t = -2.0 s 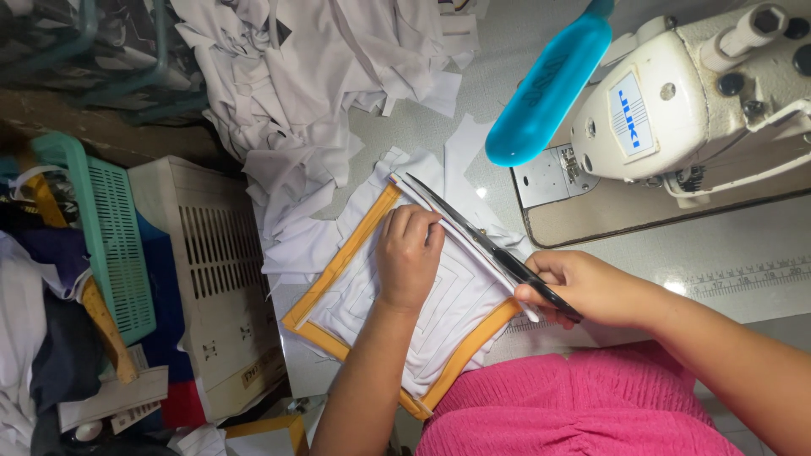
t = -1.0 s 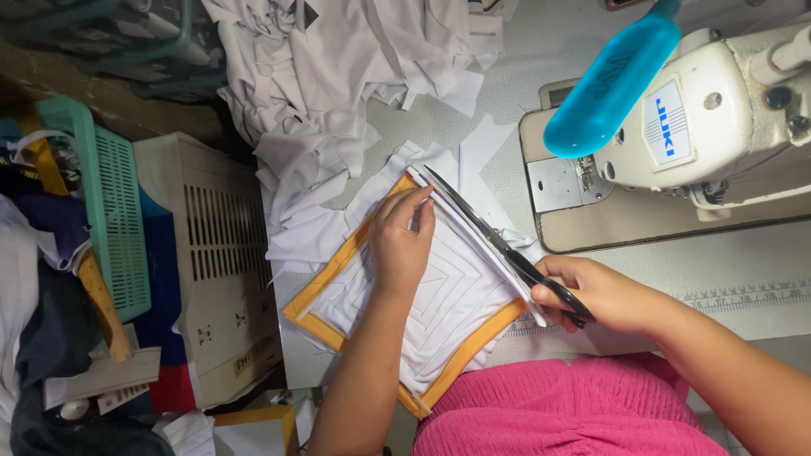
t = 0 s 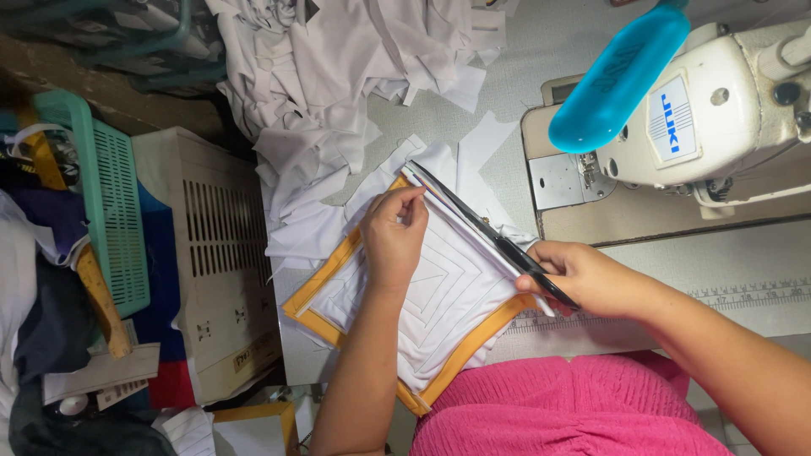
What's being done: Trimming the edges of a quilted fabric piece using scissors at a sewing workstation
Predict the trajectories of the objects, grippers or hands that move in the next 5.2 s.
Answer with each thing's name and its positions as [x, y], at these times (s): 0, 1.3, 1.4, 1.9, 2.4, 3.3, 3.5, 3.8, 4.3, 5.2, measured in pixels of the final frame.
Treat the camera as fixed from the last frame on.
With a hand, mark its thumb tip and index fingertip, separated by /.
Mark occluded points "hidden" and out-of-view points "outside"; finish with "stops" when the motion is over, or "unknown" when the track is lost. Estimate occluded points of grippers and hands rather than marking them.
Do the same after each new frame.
black tailor's scissors: [489, 231] [458, 202] [466, 184] [587, 258] [623, 287] [632, 288] [630, 288] [627, 289] [627, 290] [619, 293]
white fabric offcuts: hidden [448, 144] [448, 144] [448, 144] [464, 125] hidden hidden hidden hidden hidden
small orange fabric scrap: hidden hidden hidden [557, 261] [557, 261] [561, 263] [505, 172] outside stops
left hand: [417, 198]/[421, 190] [415, 202]/[421, 193] [414, 203]/[420, 194] [503, 196]/[481, 153] [470, 134]/[473, 116] [557, 261]/[553, 260] [551, 246]/[551, 246] [462, 163]/[467, 144] [490, 231]/[498, 228] [402, 259]/[397, 265]
right hand: [518, 288]/[530, 291] [491, 255]/[510, 258] [495, 243]/[511, 245] [632, 350]/[626, 321] [682, 384]/[655, 355] [682, 381]/[646, 341] [678, 380]/[648, 344] [677, 381]/[646, 344] [673, 381]/[648, 347] [667, 383]/[647, 350]

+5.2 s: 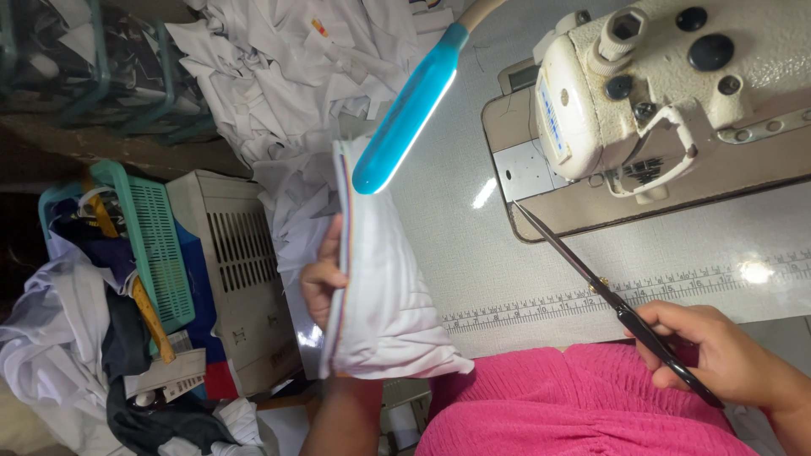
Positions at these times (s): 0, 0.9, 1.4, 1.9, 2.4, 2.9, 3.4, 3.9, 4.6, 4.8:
black tailor's scissors: [601, 288] [605, 288] [607, 282] [643, 342] [645, 333] [643, 328] [647, 344] [645, 331] [646, 344] [656, 323]
white quilted fabric square with yellow trim: [380, 285] [427, 276] [423, 243] [422, 244] [417, 248] [414, 248] [413, 250] [421, 248] stops
left hand: [350, 280]/[346, 286] [487, 293]/[488, 251] [485, 296]/[485, 243] [524, 253]/[525, 248] [523, 257]/[520, 254] [523, 258]/[519, 259] [469, 235]/[436, 193] [528, 252]/[522, 257] [507, 250]/[518, 235] [514, 250]/[508, 252]
right hand: [646, 383]/[635, 346] [650, 384]/[636, 345] [655, 384]/[638, 347] [749, 421]/[710, 420] [746, 398]/[700, 410] [746, 385]/[702, 401] [755, 405]/[713, 418] [745, 389]/[702, 407] [757, 411]/[716, 416] [725, 418]/[708, 380]

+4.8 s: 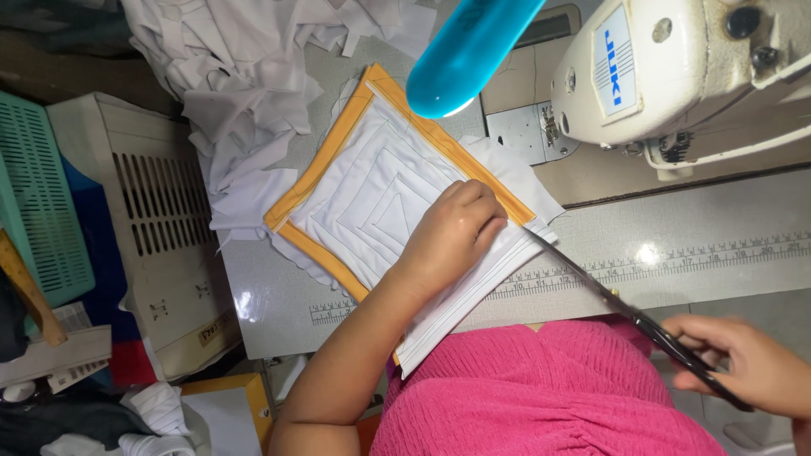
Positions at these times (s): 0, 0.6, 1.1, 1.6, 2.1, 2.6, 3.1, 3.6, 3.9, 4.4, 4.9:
black tailor's scissors: [613, 299] [610, 262] [620, 258] [607, 255] [591, 265] [600, 266] [598, 264] [593, 265] [587, 257] [475, 196] [427, 165]
left hand: [503, 220]/[496, 221] [498, 211]/[496, 212] [498, 212]/[496, 213] [495, 211]/[493, 213] [388, 151]/[390, 139] [397, 117]/[395, 122] [400, 122]/[392, 126] [189, 82]/[188, 82] [338, 101]/[323, 94] [362, 84]/[364, 88] [362, 79]/[364, 83]
right hand: [667, 385]/[653, 351] [651, 332]/[679, 292] [664, 329]/[686, 293] [654, 323]/[678, 282] [618, 339]/[634, 300] [611, 335]/[634, 302] [610, 334]/[634, 300] [612, 334]/[636, 296] [609, 329]/[632, 290] [524, 256]/[507, 259] [507, 197]/[463, 238]

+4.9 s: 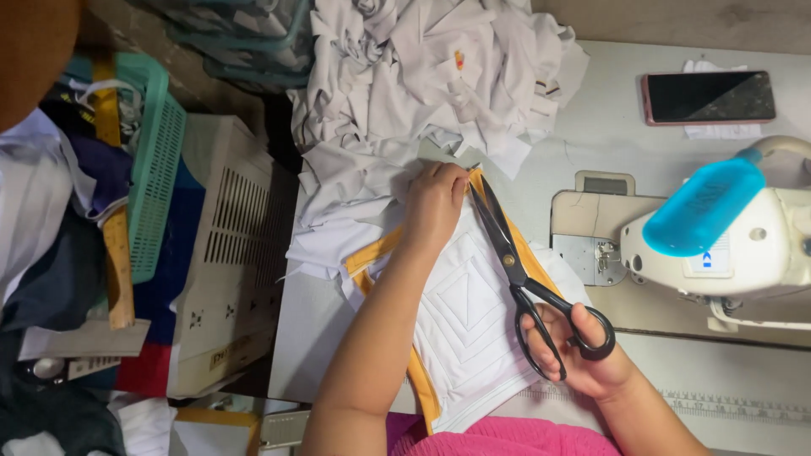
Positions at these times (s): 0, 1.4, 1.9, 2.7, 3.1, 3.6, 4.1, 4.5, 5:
black tailor's scissors: [509, 260] [514, 252] [513, 253] [617, 374] [638, 432] [628, 442] [622, 435] [615, 424] [602, 407]
white quilted fabric square with yellow trim: [456, 291] [451, 294] [453, 294] [468, 292] [479, 283] [486, 284] stops
left hand: [461, 177]/[462, 181] [396, 163]/[389, 132] [436, 179]/[432, 188] [519, 254]/[510, 217] [561, 304]/[558, 247] [591, 329]/[603, 311] [593, 328]/[608, 313] [595, 327]/[593, 324] [588, 331]/[590, 325]
right hand: [579, 305]/[524, 329] [577, 311]/[525, 320] [576, 311]/[524, 321] outside/[630, 450] outside outside outside outside outside

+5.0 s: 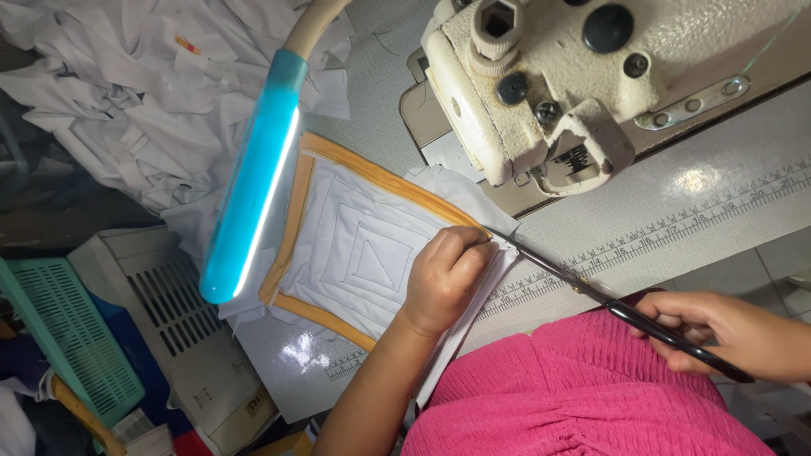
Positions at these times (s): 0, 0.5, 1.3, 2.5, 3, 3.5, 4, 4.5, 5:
black tailor's scissors: [583, 286] [576, 280] [583, 287] [588, 284] [586, 283] [593, 286] [570, 277] [565, 273] [564, 269]
right hand: [654, 363]/[643, 348] [663, 352]/[632, 341] [659, 364]/[645, 350] [664, 366]/[648, 345] [655, 365]/[642, 342] [670, 374]/[658, 345] [639, 353]/[636, 338] [635, 351]/[623, 328] [634, 347]/[624, 331]

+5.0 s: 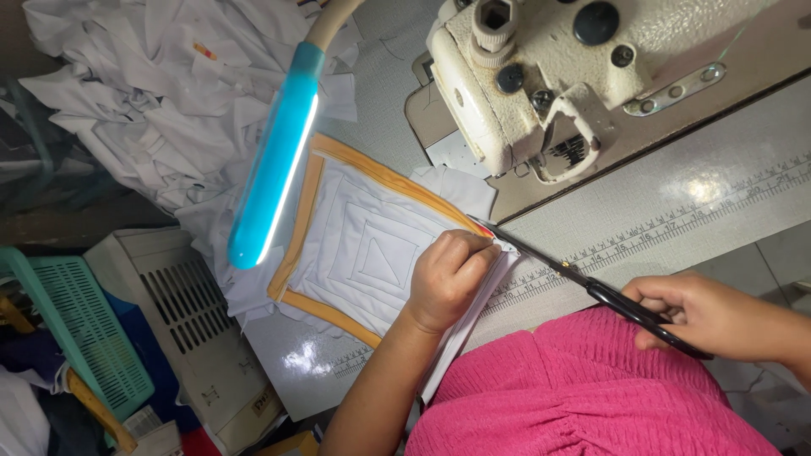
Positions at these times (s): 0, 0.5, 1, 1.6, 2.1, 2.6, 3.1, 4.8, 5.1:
black tailor's scissors: [565, 270] [567, 275] [567, 272] [555, 268] [550, 270] [590, 275] [586, 179] [573, 172] [573, 172]
white quilted fabric square with yellow trim: [385, 255] [381, 264] [381, 259] [381, 260] [380, 262] [382, 267] [389, 265] [375, 277] [366, 284]
left hand: [492, 250]/[493, 247] [492, 254]/[489, 254] [488, 247]/[487, 248] [490, 255]/[488, 253] [497, 265]/[496, 261] [498, 279]/[496, 272] [498, 272]/[500, 267] [500, 281]/[497, 277] [484, 311]/[481, 309]
right hand: [635, 347]/[625, 330] [627, 342]/[621, 332] [632, 341]/[624, 334] [620, 329]/[609, 324] [612, 336]/[620, 329] [677, 358]/[655, 324] [677, 229]/[665, 170] outside [751, 184]/[712, 172]

